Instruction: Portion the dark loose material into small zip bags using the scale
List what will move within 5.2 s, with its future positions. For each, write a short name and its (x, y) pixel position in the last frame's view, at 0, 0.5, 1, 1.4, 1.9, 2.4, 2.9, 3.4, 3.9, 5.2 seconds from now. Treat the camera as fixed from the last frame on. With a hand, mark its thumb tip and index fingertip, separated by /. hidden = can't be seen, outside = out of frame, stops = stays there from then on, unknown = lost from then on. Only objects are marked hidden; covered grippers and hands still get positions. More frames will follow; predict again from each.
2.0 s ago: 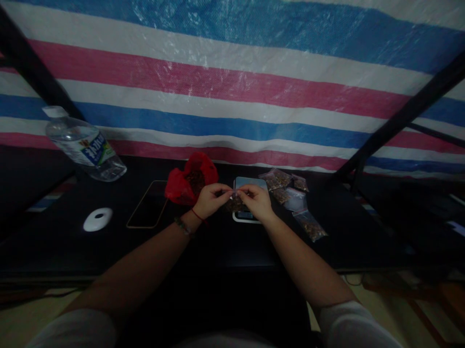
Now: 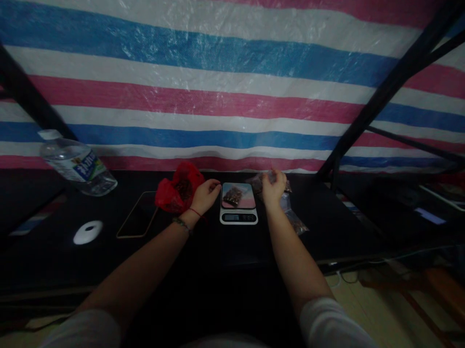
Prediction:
small filled zip bag: (235, 196) (235, 196) (235, 196) (235, 196) (235, 196) (235, 196) (235, 196) (235, 196) (235, 196) (212, 182)
left hand: (220, 186)/(221, 184) (216, 190)/(219, 191) (217, 190)/(219, 191) (218, 192)/(220, 192) (219, 193)/(221, 192) (220, 194)/(221, 193) (219, 194)/(221, 193) (219, 193)/(221, 193) (219, 193)/(221, 193) (208, 186)/(206, 180)
right hand: (266, 174)/(271, 169) (259, 176)/(266, 169) (256, 177)/(264, 169) (254, 177)/(260, 170) (254, 178)/(258, 171) (253, 195)/(250, 177) (267, 174)/(264, 172) (267, 176)/(264, 174) (266, 177)/(263, 175) (238, 193)/(238, 178)

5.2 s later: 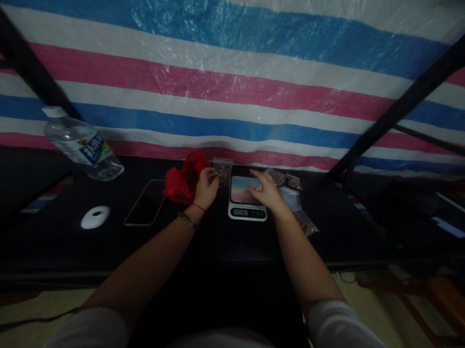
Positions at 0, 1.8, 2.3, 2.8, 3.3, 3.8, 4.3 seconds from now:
small filled zip bag: (222, 174) (273, 177) stops
empty clear zip bag: (291, 198) hidden hidden hidden (314, 187) (215, 193) (217, 181)
right hand: (249, 188)/(249, 171) (285, 170)/(284, 169) (268, 173)/(265, 173) unknown

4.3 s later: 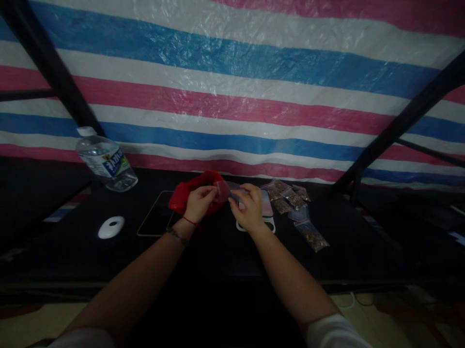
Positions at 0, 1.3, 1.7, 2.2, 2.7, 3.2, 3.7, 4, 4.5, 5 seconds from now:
red plastic bag of dark material: (198, 193) (198, 193) (198, 193) (198, 193) (200, 194) (193, 197) (192, 232) (192, 232) (192, 232) (183, 230)
white digital scale: (258, 212) (258, 212) (258, 212) (258, 212) (258, 212) (258, 212) (253, 210) (249, 219) (242, 240) (243, 247)
empty clear zip bag: (227, 193) (220, 226) (214, 248) (205, 280) (179, 243) (174, 226) (163, 268) (180, 275) (194, 270) (189, 274)
left hand: (218, 190)/(219, 191) (215, 235)/(214, 241) (219, 297)/(224, 264) (209, 304)/(216, 259) (189, 245)/(187, 234) (184, 230)/(182, 203) (175, 269)/(173, 234) (192, 276)/(191, 248) (201, 272)/(202, 245) (179, 264)/(182, 257)
right hand: (232, 199)/(231, 192) (228, 233)/(219, 233) (216, 271)/(206, 277) (206, 292)/(204, 285) (206, 215)/(203, 212) (202, 213)/(201, 215) (255, 211)/(266, 198) unknown

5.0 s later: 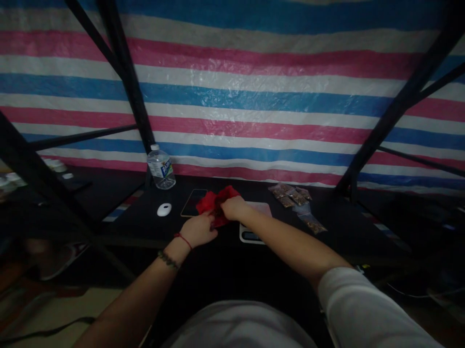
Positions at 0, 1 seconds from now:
left hand: (212, 231)/(213, 228) (222, 238)/(217, 217)
right hand: (226, 212)/(225, 212) (254, 213)/(253, 202)

